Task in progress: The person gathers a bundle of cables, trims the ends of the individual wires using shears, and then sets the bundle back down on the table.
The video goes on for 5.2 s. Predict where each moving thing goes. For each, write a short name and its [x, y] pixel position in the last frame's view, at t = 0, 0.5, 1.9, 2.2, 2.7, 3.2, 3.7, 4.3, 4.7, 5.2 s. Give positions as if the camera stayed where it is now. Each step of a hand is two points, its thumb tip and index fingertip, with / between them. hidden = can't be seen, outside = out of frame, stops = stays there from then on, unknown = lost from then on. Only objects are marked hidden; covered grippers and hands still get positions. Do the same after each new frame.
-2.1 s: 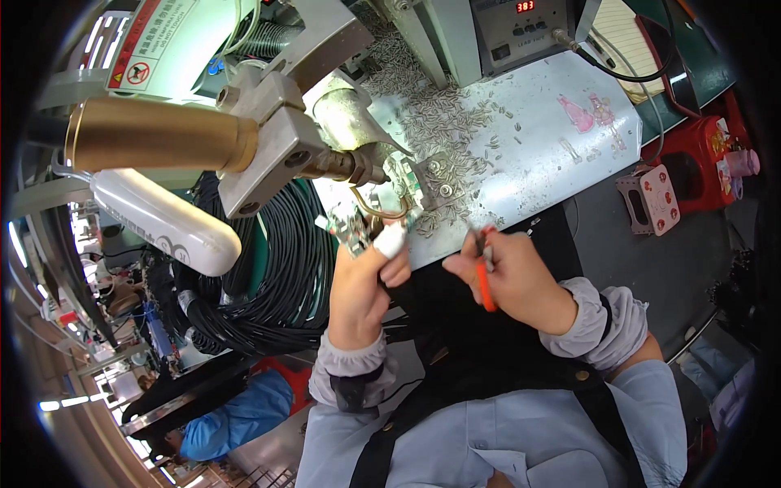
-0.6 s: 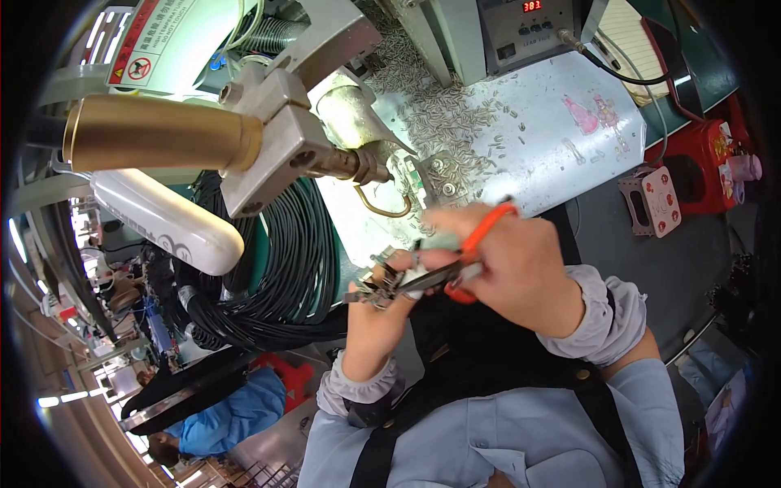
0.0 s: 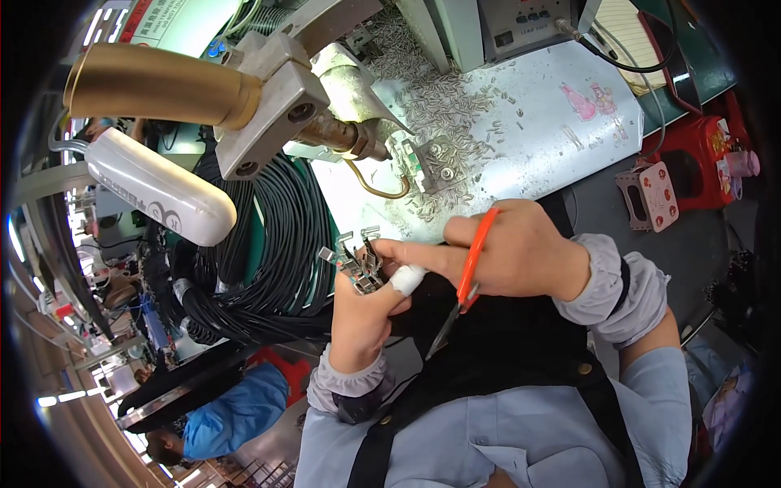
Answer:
orange-handled shears: [469, 278] [467, 269] [432, 149] [432, 153] [497, 170] [499, 243] [518, 237] [501, 236] [471, 274] [486, 279]
bundle of black cables with metal connectors: [364, 268] [392, 295] [368, 196] [373, 198] [353, 242] [396, 285] [391, 276] [438, 279] [400, 263] [377, 274]
left hand: [417, 270]/[409, 259] [426, 272]/[417, 263] [386, 182]/[390, 174] [385, 190]/[389, 175] [404, 237]/[407, 214] [445, 290]/[450, 263] [437, 267]/[442, 237] [457, 273]/[460, 262] [437, 260]/[432, 250] [423, 273]/[420, 263]
right hand: [458, 261]/[436, 248] [459, 260]/[445, 252] [421, 160]/[436, 166] [428, 167]/[434, 168] [468, 182]/[465, 172] [463, 247]/[461, 242] [490, 249]/[506, 243] [470, 248]/[482, 267] [455, 272]/[461, 260] [461, 264]/[448, 254]

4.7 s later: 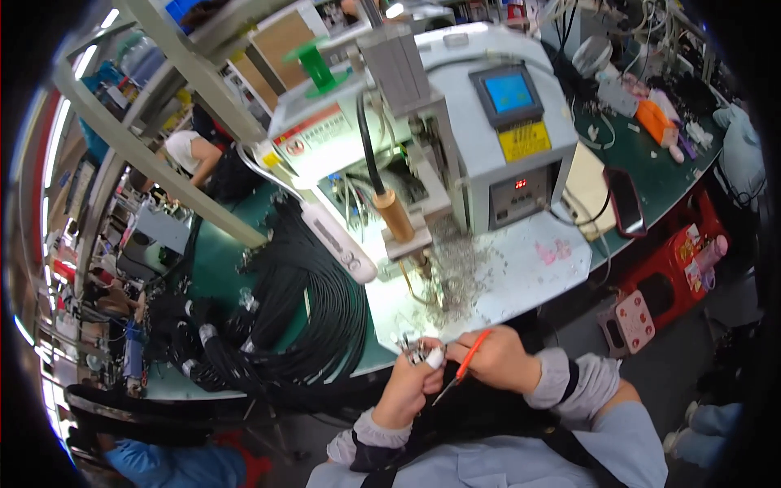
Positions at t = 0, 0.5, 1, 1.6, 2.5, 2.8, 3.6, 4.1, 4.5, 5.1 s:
orange-handled shears: [465, 364] [476, 364] [476, 348] [457, 365] [448, 288] [453, 288] [470, 337] [463, 338] [472, 365] [482, 359]
bundle of black cables with metal connectors: [416, 353] [401, 355] [400, 366] [397, 356] [408, 308] [402, 304] [414, 364] [424, 395] [395, 352] [402, 376]
left hand: [442, 354]/[439, 347] [432, 360]/[430, 353] [433, 359]/[426, 349] [425, 347]/[419, 341] [419, 301]/[417, 298] [420, 302]/[416, 300] [442, 371]/[434, 342] [432, 373]/[436, 356] [427, 356]/[424, 351] [433, 363]/[426, 352]
right hand: [454, 361]/[459, 355] [459, 356]/[452, 345] [448, 349]/[451, 346] [444, 367]/[464, 365] [445, 293]/[449, 292] [445, 294]/[449, 295] [444, 347]/[448, 345] [443, 350]/[453, 364] [453, 352]/[447, 341] [449, 366]/[448, 354]

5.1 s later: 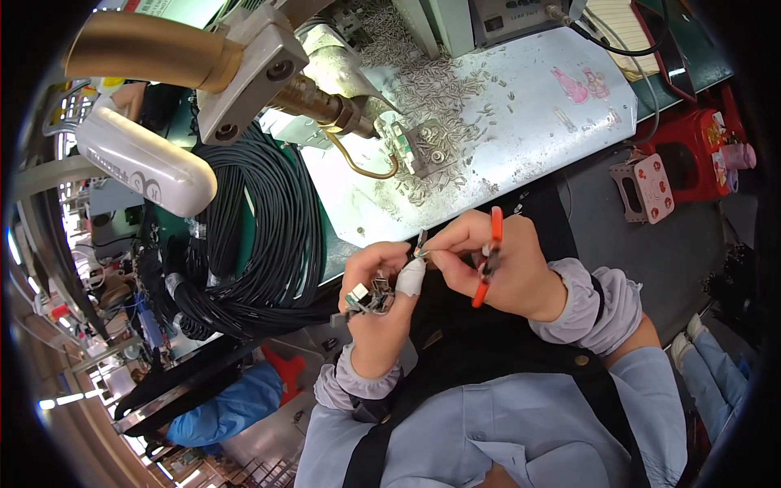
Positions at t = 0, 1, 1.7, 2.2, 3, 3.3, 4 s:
orange-handled shears: [491, 259] [456, 154] [425, 142] [529, 142] [459, 286] [462, 315] [441, 286]
bundle of black cables with metal connectors: [373, 296] [339, 174] [363, 189] [346, 225] [339, 300] [379, 283] [379, 254]
left hand: [418, 266]/[403, 252] [379, 168]/[384, 161] [376, 174]/[380, 164] [405, 220]/[407, 199] [376, 310]/[377, 282] [417, 316]/[414, 284] [403, 269]/[423, 245]
right hand: [440, 271]/[437, 254] [431, 158]/[449, 173] [418, 151]/[429, 156] [474, 152]/[475, 154] [432, 297]/[435, 282] [424, 307]/[426, 297] [439, 290]/[435, 284]

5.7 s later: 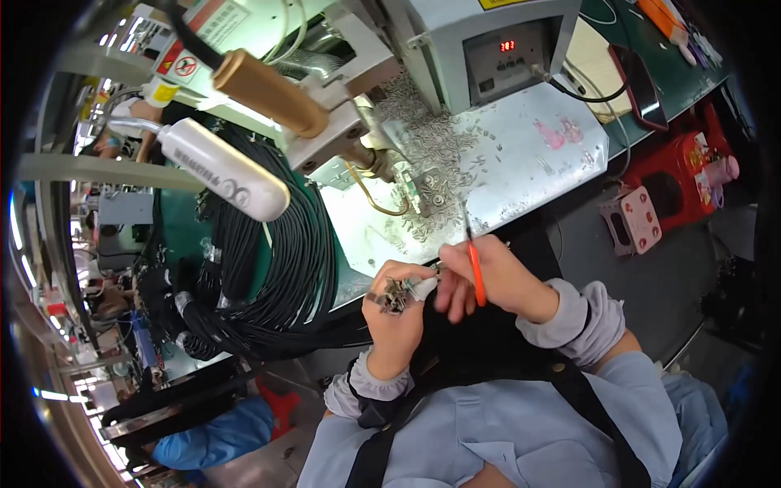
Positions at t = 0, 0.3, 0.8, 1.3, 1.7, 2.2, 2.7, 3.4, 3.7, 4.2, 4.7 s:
orange-handled shears: [473, 259] [449, 277] [460, 278] [463, 288] [476, 268] [463, 280] [429, 179] [435, 184] [475, 215] [471, 245] [463, 254]
bundle of black cables with metal connectors: [394, 295] [386, 268] [386, 293] [398, 305] [366, 285] [366, 258] [364, 214] [368, 218] [366, 253] [381, 291] [382, 280]
left hand: [426, 278]/[423, 271] [416, 273]/[413, 267] [420, 278]/[397, 262] [423, 280]/[415, 268] [419, 280]/[411, 271] [410, 258]/[404, 246] [390, 205]/[390, 201] [394, 216]/[391, 205] [411, 250]/[412, 243] [430, 282]/[427, 267] [423, 281]/[414, 266]
right hand: [444, 268]/[452, 278] [438, 275]/[437, 272] [445, 269]/[427, 256] [441, 269]/[444, 263] [442, 276]/[452, 271] [446, 287]/[472, 285] [416, 186]/[432, 192] [419, 195]/[429, 196] [442, 211]/[448, 198] [445, 260]/[457, 261] [439, 260]/[450, 266]

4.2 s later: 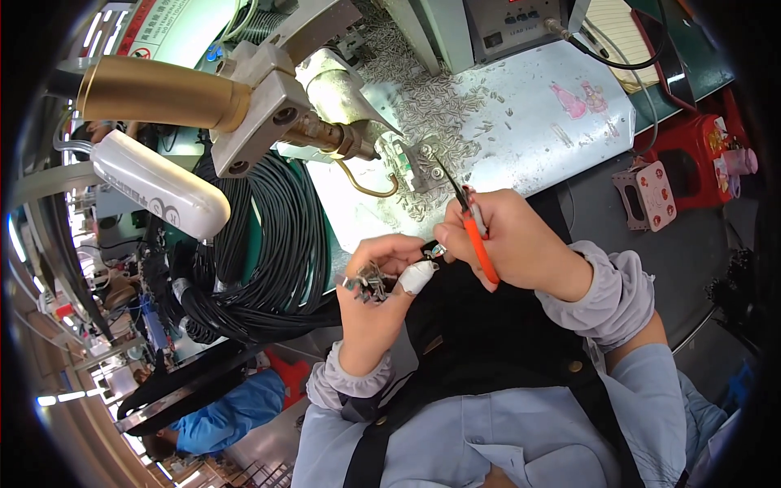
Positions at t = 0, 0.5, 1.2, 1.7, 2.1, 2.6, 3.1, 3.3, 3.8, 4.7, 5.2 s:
orange-handled shears: [472, 228] [463, 238] [464, 284] [472, 267] [451, 270] [426, 146] [425, 158] [428, 156] [455, 252] [449, 288] [462, 293]
bundle of black cables with metal connectors: [370, 282] [371, 270] [362, 274] [355, 290] [350, 272] [352, 191] [369, 204] [353, 199] [379, 274] [357, 283] [366, 300]
left hand: [425, 270]/[421, 253] [417, 270]/[407, 252] [413, 273]/[403, 261] [408, 272]/[394, 261] [402, 260]/[393, 250] [379, 181]/[380, 174] [378, 196]/[375, 180] [383, 197]/[380, 183] [424, 272]/[426, 244] [406, 280]/[400, 254] [417, 282]/[410, 269]
right hand: [441, 246]/[456, 247] [434, 248]/[448, 251] [444, 260]/[435, 252] [435, 272]/[449, 262] [431, 280]/[460, 270] [408, 158]/[428, 168] [408, 163]/[421, 169] [411, 165]/[421, 167] [435, 230]/[445, 223] [451, 273]/[419, 261] [444, 264]/[435, 260]

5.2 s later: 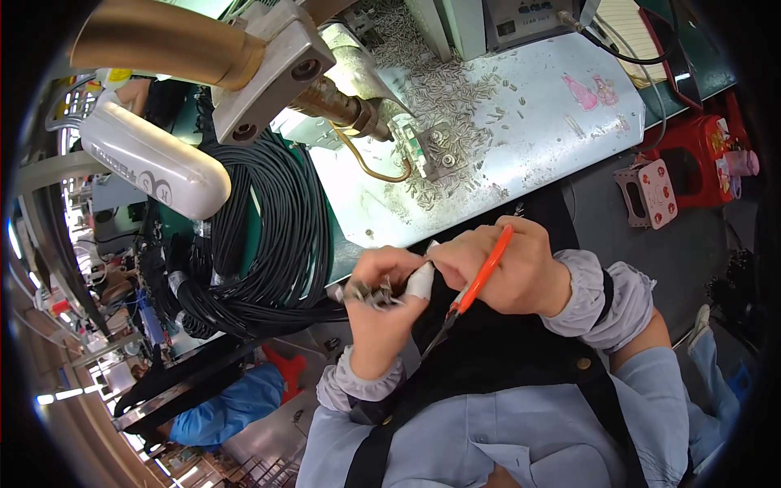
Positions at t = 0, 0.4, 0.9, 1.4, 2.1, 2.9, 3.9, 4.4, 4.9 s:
orange-handled shears: [473, 285] [488, 260] [460, 271] [438, 138] [436, 150] [484, 215] [482, 282] [495, 259] [476, 247]
bundle of black cables with metal connectors: [372, 293] [362, 287] [357, 273] [358, 181] [356, 185] [393, 265] [372, 261] [358, 284] [353, 219]
left hand: [426, 274]/[419, 260] [422, 272]/[410, 256] [412, 255]/[403, 241] [389, 167]/[392, 158] [386, 177]/[390, 167] [434, 268]/[434, 247] [421, 263]/[416, 251] [417, 271]/[403, 255] [398, 213]/[397, 206]
right hand: [455, 255]/[446, 251] [446, 271]/[456, 262] [439, 278]/[465, 269] [422, 145]/[438, 154] [432, 164]/[430, 157] [447, 233]/[456, 223] [463, 250]/[444, 232] [448, 266]/[454, 252] [447, 252]/[466, 251]

